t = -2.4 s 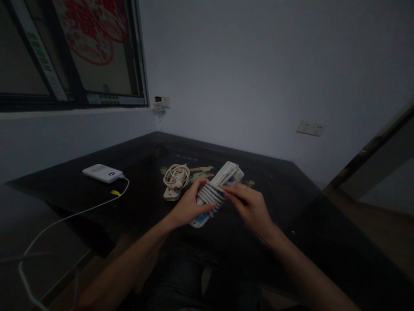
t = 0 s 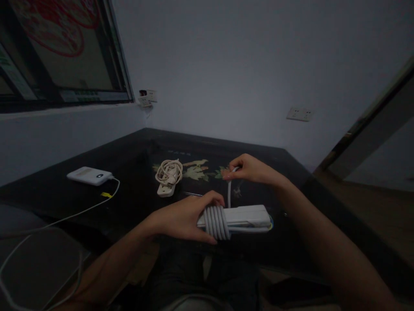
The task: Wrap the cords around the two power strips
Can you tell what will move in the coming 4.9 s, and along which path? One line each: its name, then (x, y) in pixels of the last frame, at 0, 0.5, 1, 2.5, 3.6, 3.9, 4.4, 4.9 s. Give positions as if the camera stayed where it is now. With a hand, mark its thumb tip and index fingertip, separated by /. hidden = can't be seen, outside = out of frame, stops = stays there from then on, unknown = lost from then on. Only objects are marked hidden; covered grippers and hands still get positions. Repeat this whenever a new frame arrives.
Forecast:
white power strip with blue sockets: (228, 221) (218, 201) (213, 184) (205, 192) (225, 231) (229, 236) (230, 229) (221, 222)
left hand: (214, 248)/(226, 209) (211, 216)/(218, 191) (210, 202)/(209, 179) (200, 190)/(200, 175) (214, 249)/(224, 214) (219, 259)/(228, 219) (221, 256)/(227, 218) unknown
right hand: (222, 179)/(234, 180) (208, 184)/(219, 186) (225, 184)/(224, 186) (229, 195)/(219, 185) (224, 194)/(217, 191) (219, 205)/(217, 196) (220, 197)/(219, 190) (226, 202)/(214, 205)

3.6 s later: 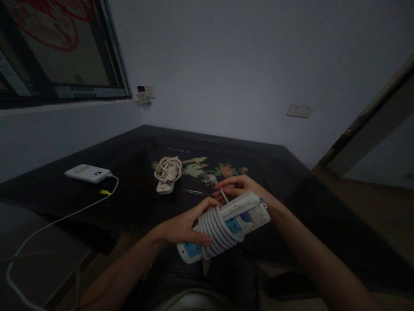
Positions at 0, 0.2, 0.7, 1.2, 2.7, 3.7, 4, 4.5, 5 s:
white power strip with blue sockets: (224, 229) (228, 233) (228, 226) (219, 219) (219, 206) (218, 212) (220, 201) (218, 198) (220, 203)
left hand: (212, 247)/(222, 211) (217, 256)/(227, 216) (220, 252)/(226, 215) unknown
right hand: (222, 192)/(215, 189) (218, 203)/(216, 194) (219, 195)/(218, 187) (225, 200)/(213, 203) (238, 211)/(235, 196) (234, 218)/(234, 211) (231, 210)/(231, 199) (217, 210)/(212, 206) (222, 219)/(217, 214)

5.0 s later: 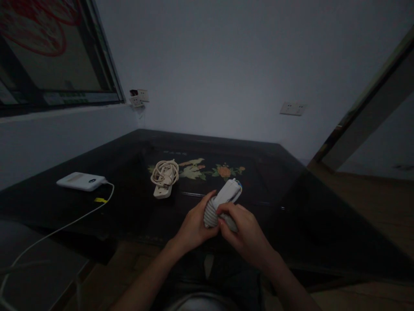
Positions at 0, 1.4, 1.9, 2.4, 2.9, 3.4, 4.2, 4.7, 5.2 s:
white power strip with blue sockets: (219, 205) (223, 220) (222, 214) (221, 220) (220, 224) (219, 223) (216, 218) stops
left hand: (221, 225)/(216, 194) (227, 237)/(214, 199) (228, 231)/(219, 204) (229, 231)/(216, 206) (223, 219)/(220, 210) (219, 215)/(222, 211) (220, 216)/(216, 208) (226, 226)/(210, 202) (225, 228)/(210, 204)
right hand: (221, 221)/(216, 216) (234, 234)/(235, 231) (234, 221)/(232, 217) (233, 206)/(233, 207) (227, 197)/(228, 201) (229, 195)/(228, 199) (229, 201)/(227, 205) (229, 212)/(223, 203) (232, 219)/(221, 207)

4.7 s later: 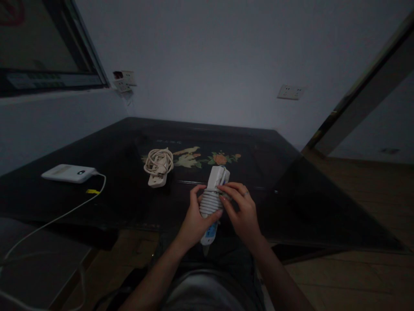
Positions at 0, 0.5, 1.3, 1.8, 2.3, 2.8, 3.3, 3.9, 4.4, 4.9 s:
white power strip with blue sockets: (212, 201) (212, 204) (207, 202) (213, 205) (229, 181) (257, 156) (262, 165) stops
left hand: (221, 210)/(205, 188) (220, 212)/(206, 190) (193, 192)/(213, 191) (204, 200)/(207, 192) (227, 178)/(226, 170) (222, 172)/(223, 165) (221, 175)/(224, 172) (222, 176)/(224, 173) (223, 178)/(225, 176) (223, 178)/(225, 177)
right hand: (224, 197)/(218, 188) (227, 203)/(216, 193) (222, 224)/(225, 202) (211, 232)/(215, 209) (221, 205)/(237, 180) (258, 169)/(266, 161) (261, 176)/(271, 170) (259, 174)/(272, 165) stops

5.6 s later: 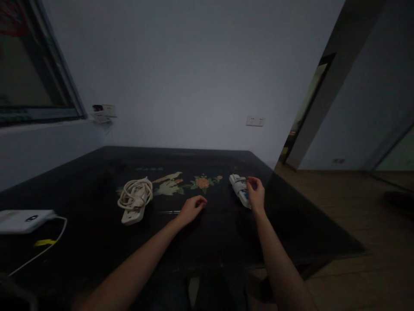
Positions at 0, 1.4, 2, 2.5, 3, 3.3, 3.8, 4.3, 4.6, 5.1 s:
beige power strip with coiled cord: (135, 200) (136, 199) (177, 198) (187, 205) stops
right hand: (248, 183)/(248, 178) (129, 219)/(148, 186) (177, 213)/(181, 191) (188, 224)/(191, 198) (203, 193)/(202, 195) (198, 204)/(196, 206) (197, 211)/(194, 212) stops

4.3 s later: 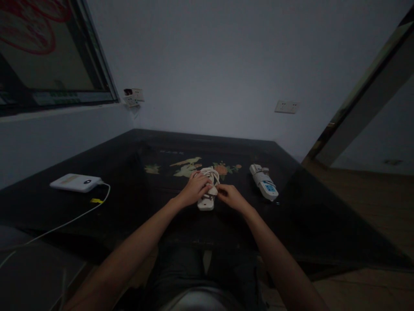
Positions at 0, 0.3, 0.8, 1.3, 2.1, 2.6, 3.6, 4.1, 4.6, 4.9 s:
left hand: (212, 187)/(213, 188) (212, 185)/(213, 186) (191, 162)/(198, 174) (209, 186)/(214, 187) unknown
right hand: (217, 194)/(214, 196) (217, 196)/(214, 197) (214, 195)/(213, 197) (217, 192)/(216, 195) (217, 192)/(216, 195) (217, 191)/(216, 194) (212, 180)/(210, 182) (217, 180)/(217, 184) (219, 187)/(220, 186) (216, 185)/(215, 179)

